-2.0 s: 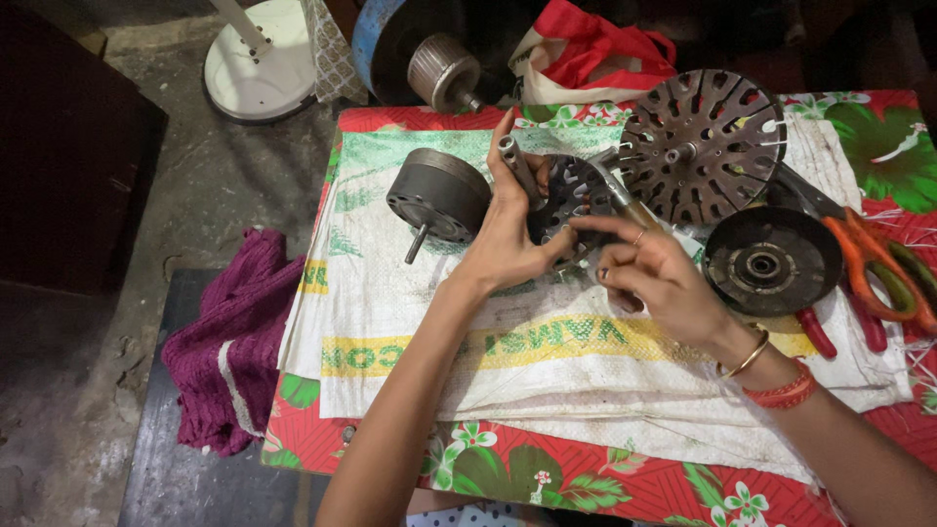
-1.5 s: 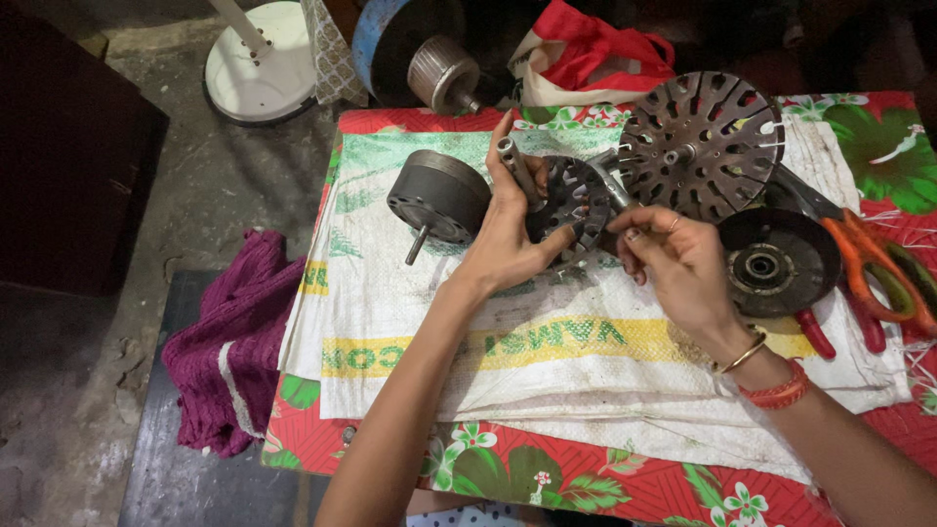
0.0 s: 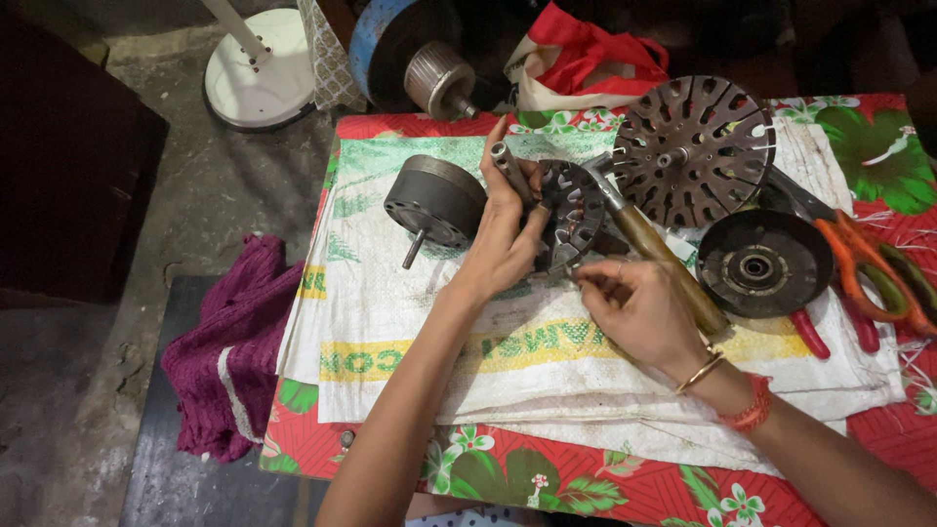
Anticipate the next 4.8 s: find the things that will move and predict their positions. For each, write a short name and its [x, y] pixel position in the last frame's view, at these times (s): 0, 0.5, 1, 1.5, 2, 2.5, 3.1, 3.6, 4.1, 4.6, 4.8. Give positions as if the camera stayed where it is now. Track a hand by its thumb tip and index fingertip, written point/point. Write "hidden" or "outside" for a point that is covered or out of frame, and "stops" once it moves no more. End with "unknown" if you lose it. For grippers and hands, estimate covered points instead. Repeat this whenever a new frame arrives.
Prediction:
left hand: [539, 209]/[499, 122] [559, 214]/[497, 124] [556, 210]/[497, 124] [560, 213]/[498, 124] [561, 219]/[498, 123] [555, 245]/[494, 119] [575, 246]/[492, 122] stops
right hand: [588, 292]/[580, 281] [565, 310]/[546, 298] [626, 258]/[600, 264] [617, 282]/[598, 278] [602, 318]/[589, 310] [611, 276]/[590, 264] [612, 261]/[588, 247] [608, 255]/[599, 238] [594, 275]/[591, 260] stops

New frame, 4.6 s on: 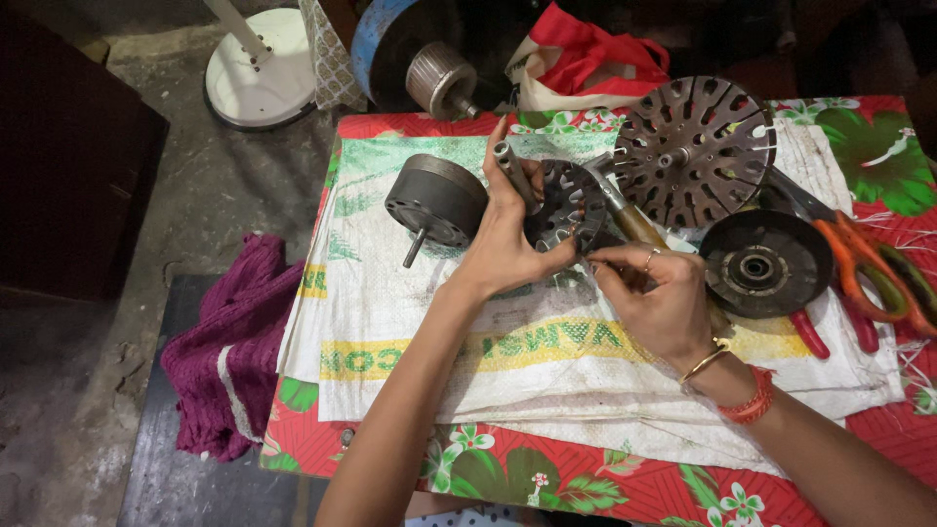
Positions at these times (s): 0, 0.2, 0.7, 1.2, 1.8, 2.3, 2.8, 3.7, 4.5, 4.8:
left hand: [572, 239]/[497, 119] [572, 239]/[497, 120] [564, 224]/[498, 120] [561, 218]/[497, 120] [562, 218]/[498, 118] [561, 221]/[499, 118] [541, 214]/[499, 116] [548, 227]/[498, 121] [569, 248]/[473, 123] [569, 253]/[467, 127]
right hand: [598, 268]/[597, 253] [595, 272]/[591, 256] [610, 259]/[606, 242] [621, 238]/[615, 225] [624, 238]/[620, 223] [610, 249]/[608, 238] [589, 279]/[586, 268] [589, 277]/[587, 264] [592, 262]/[592, 247] [589, 260]/[584, 245]

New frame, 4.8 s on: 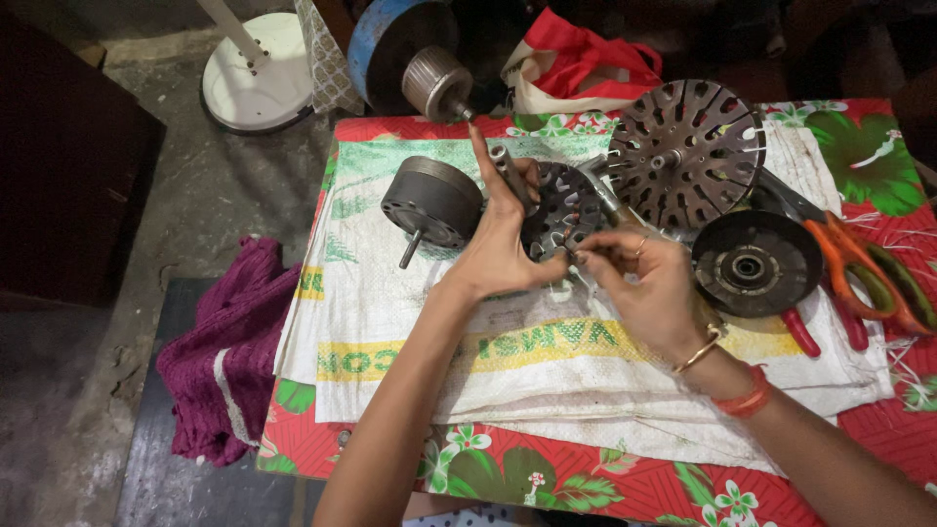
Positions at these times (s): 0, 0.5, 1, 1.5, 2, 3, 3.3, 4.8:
left hand: [564, 253]/[464, 128] [583, 251]/[466, 129] [562, 231]/[468, 129] [563, 225]/[475, 125] [563, 223]/[478, 123] [564, 222]/[485, 116] [561, 222]/[487, 116] [568, 247]/[477, 120]
right hand: [584, 259]/[580, 245] [600, 257]/[587, 234] [606, 258]/[584, 249] [620, 242]/[608, 224] [614, 239]/[604, 227] [606, 242]/[605, 229] [597, 253]/[602, 237] [600, 261]/[587, 252]

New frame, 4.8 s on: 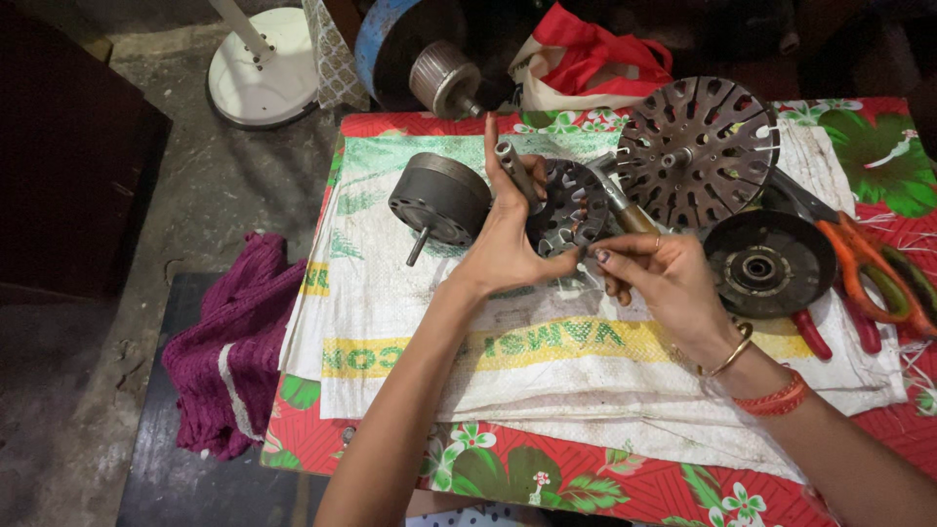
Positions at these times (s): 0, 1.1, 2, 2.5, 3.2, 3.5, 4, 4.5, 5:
left hand: [573, 246]/[483, 118] [583, 240]/[489, 116] [575, 229]/[495, 114] [572, 220]/[495, 114] [567, 221]/[498, 114] [544, 216]/[497, 116] [562, 226]/[498, 115] [569, 227]/[491, 116] [574, 255]/[467, 126]
right hand: [605, 261]/[592, 252] [610, 265]/[588, 243] [586, 295]/[571, 305] [634, 223]/[621, 228] [611, 242]/[612, 233] [597, 268]/[596, 259] [591, 276]/[592, 260] [588, 280]/[588, 267] [592, 275]/[581, 266]

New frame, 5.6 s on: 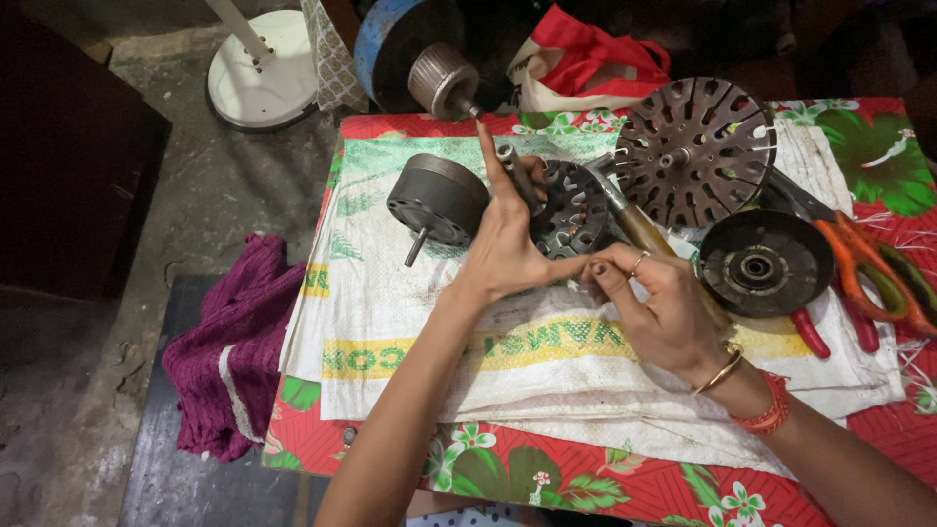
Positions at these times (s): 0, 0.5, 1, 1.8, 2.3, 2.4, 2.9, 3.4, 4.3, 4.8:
left hand: [590, 254]/[468, 128] [579, 240]/[468, 124] [579, 239]/[468, 125] [578, 240]/[471, 125] [574, 238]/[472, 123] [573, 240]/[475, 122] [569, 239]/[471, 123] [577, 237]/[472, 124] [559, 219]/[477, 120] [552, 221]/[481, 121]
right hand: [598, 266]/[589, 275] [628, 239]/[610, 259] [636, 227]/[622, 247] [686, 226]/[643, 223] [649, 227]/[630, 218] [640, 231]/[628, 219] [605, 257]/[603, 243] [600, 264]/[596, 252] [610, 254]/[608, 246] [619, 238]/[617, 225]

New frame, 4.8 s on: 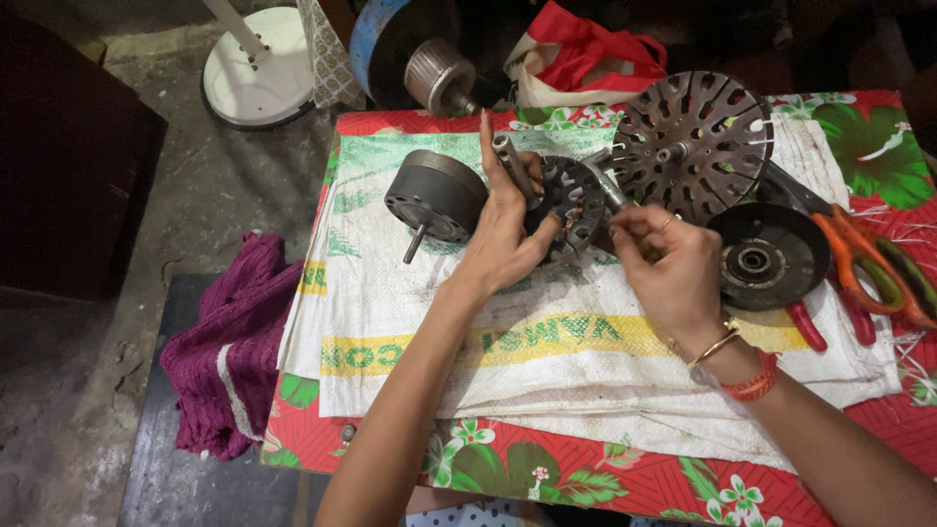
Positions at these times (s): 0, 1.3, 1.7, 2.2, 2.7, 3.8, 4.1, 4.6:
left hand: [551, 217]/[480, 117] [548, 228]/[480, 113] [555, 241]/[469, 115] [566, 253]/[473, 122] [584, 275]/[515, 134] [556, 215]/[478, 117] [563, 217]/[480, 117] [561, 221]/[482, 113]
right hand: [618, 234]/[615, 221] [592, 277]/[583, 270] [590, 268]/[581, 256] [599, 261]/[581, 259] [610, 251]/[581, 240] [606, 260]/[587, 250] [628, 238]/[611, 229] [619, 244]/[610, 234]

